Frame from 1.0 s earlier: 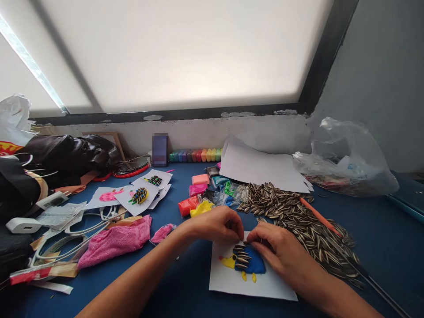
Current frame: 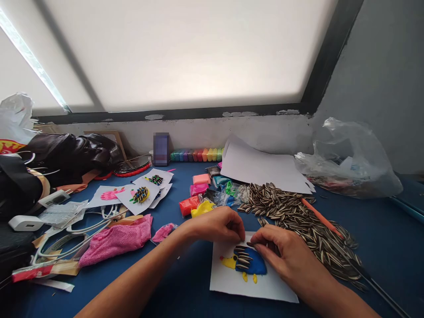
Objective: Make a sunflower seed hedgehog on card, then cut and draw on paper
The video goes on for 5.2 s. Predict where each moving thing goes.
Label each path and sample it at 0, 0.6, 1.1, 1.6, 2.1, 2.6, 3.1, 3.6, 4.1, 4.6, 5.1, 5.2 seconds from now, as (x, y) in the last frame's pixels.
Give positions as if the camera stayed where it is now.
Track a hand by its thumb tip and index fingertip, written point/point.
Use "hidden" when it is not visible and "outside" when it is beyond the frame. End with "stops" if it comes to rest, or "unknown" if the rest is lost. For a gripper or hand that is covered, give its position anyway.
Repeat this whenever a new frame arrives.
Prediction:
left hand: (236, 241)/(243, 243) (237, 241)/(243, 243) (237, 241)/(243, 243) (238, 241)/(244, 243) (239, 240)/(244, 243) (236, 241)/(243, 243) (236, 240)/(243, 243) (237, 240)/(243, 243) (233, 223)/(239, 221) (237, 229)/(236, 229) (235, 226)/(238, 227) (236, 222)/(240, 226)
right hand: (257, 243)/(250, 248) (254, 242)/(245, 250) (251, 242)/(245, 255) (252, 242)/(245, 252) (256, 241)/(246, 248) (250, 243)/(242, 251) (252, 244)/(244, 255) (268, 228)/(259, 233) (270, 220)/(267, 226) (273, 222)/(265, 224) (273, 220)/(269, 216) (271, 224)/(269, 226)

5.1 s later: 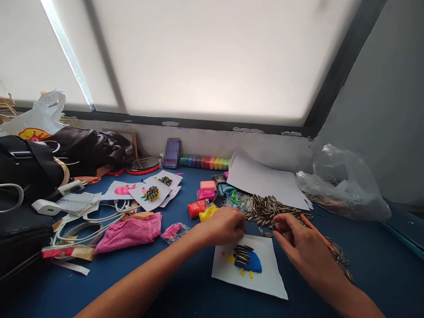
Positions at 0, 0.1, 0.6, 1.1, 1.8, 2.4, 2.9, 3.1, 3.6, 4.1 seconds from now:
striped sunflower seed: (274, 226) (272, 232) (260, 252) (251, 251) stops
right hand: (274, 228)/(270, 225) (273, 231)/(271, 233) (265, 251)/(259, 258) (258, 249)/(250, 254) (256, 249)/(248, 252) (254, 247)/(249, 255) (254, 249)/(248, 258) (253, 248)/(248, 259) (271, 236)/(265, 238) (269, 233)/(258, 232)

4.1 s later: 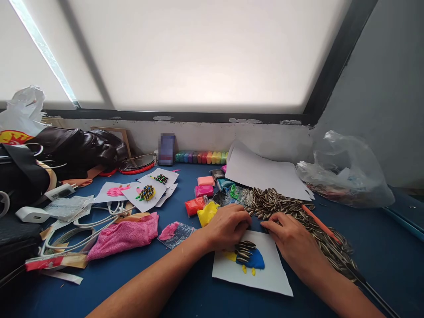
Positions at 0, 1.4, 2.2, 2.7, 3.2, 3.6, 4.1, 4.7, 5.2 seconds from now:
striped sunflower seed: hidden (265, 224) (253, 244) (251, 243) stops
left hand: (246, 223)/(249, 227) (240, 231)/(249, 237) (238, 238)/(247, 241) (243, 239)/(247, 241) (243, 238)/(247, 241) (242, 237)/(246, 240) (239, 236)/(248, 242) (236, 234)/(248, 238) (233, 233)/(248, 238)
right hand: (272, 227)/(260, 226) (273, 229)/(262, 226) (257, 242)/(249, 248) (256, 241)/(252, 250) (256, 239)/(251, 247) (255, 239)/(251, 247) (258, 236)/(255, 245) (256, 235)/(251, 243) (256, 239)/(248, 245)

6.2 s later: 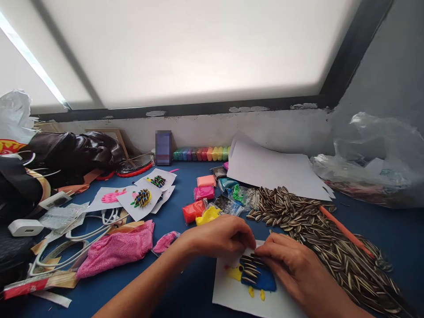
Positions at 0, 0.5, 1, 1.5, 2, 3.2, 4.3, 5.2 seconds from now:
striped sunflower seed: hidden hidden hidden hidden hidden hidden (274, 261) (262, 267)
right hand: (262, 253)/(253, 261) (263, 253)/(254, 262) (266, 255)/(258, 265) (266, 255)/(258, 269) (266, 256)/(257, 269) (289, 235)/(278, 241) (278, 267)/(271, 272) (274, 269)/(263, 274)

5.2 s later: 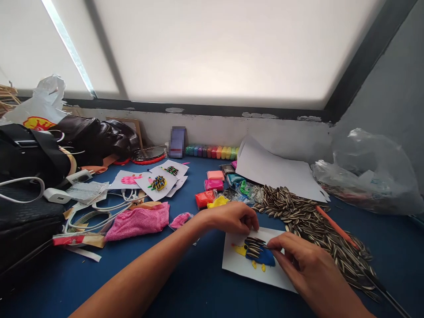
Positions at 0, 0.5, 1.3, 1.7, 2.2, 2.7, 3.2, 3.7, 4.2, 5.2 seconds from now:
striped sunflower seed: hidden hidden hidden hidden hidden hidden hidden (282, 238) (281, 243) (277, 248)
left hand: (245, 232)/(257, 233) (244, 231)/(257, 234) (244, 231)/(257, 234) (243, 232)/(257, 233) (246, 233)/(257, 235) (251, 224)/(257, 225) (251, 228)/(252, 230) (253, 223)/(258, 222) (250, 220)/(256, 225) (253, 280)/(263, 222)
right hand: (275, 246)/(266, 250) (271, 246)/(263, 251) (267, 244)/(263, 255) (271, 243)/(266, 248) (306, 226)/(300, 229) (291, 230)/(283, 228) (290, 230)/(285, 236) (284, 236)/(290, 248) (285, 242)/(275, 244) (283, 245)/(278, 252)

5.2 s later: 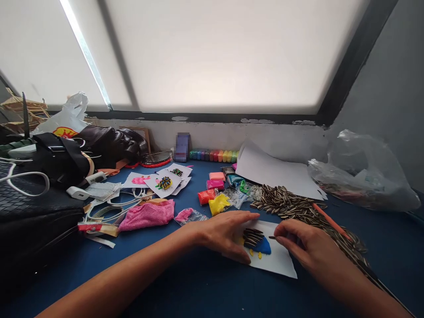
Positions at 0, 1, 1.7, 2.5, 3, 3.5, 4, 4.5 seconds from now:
striped sunflower seed: (272, 238) (263, 242) (261, 240) stops
left hand: (249, 265)/(259, 215) (254, 267)/(263, 225) (254, 267)/(265, 227) (255, 268)/(268, 232) (253, 266)/(268, 234) (245, 250)/(264, 223) (251, 212)/(257, 209) (256, 217)/(261, 206)
right hand: (277, 234)/(274, 242) (268, 242)/(266, 252) (266, 240)/(266, 250) (263, 236)/(261, 249) (265, 237)/(261, 247) (287, 225)/(290, 234) (288, 218)/(282, 218) (282, 210)/(282, 216)

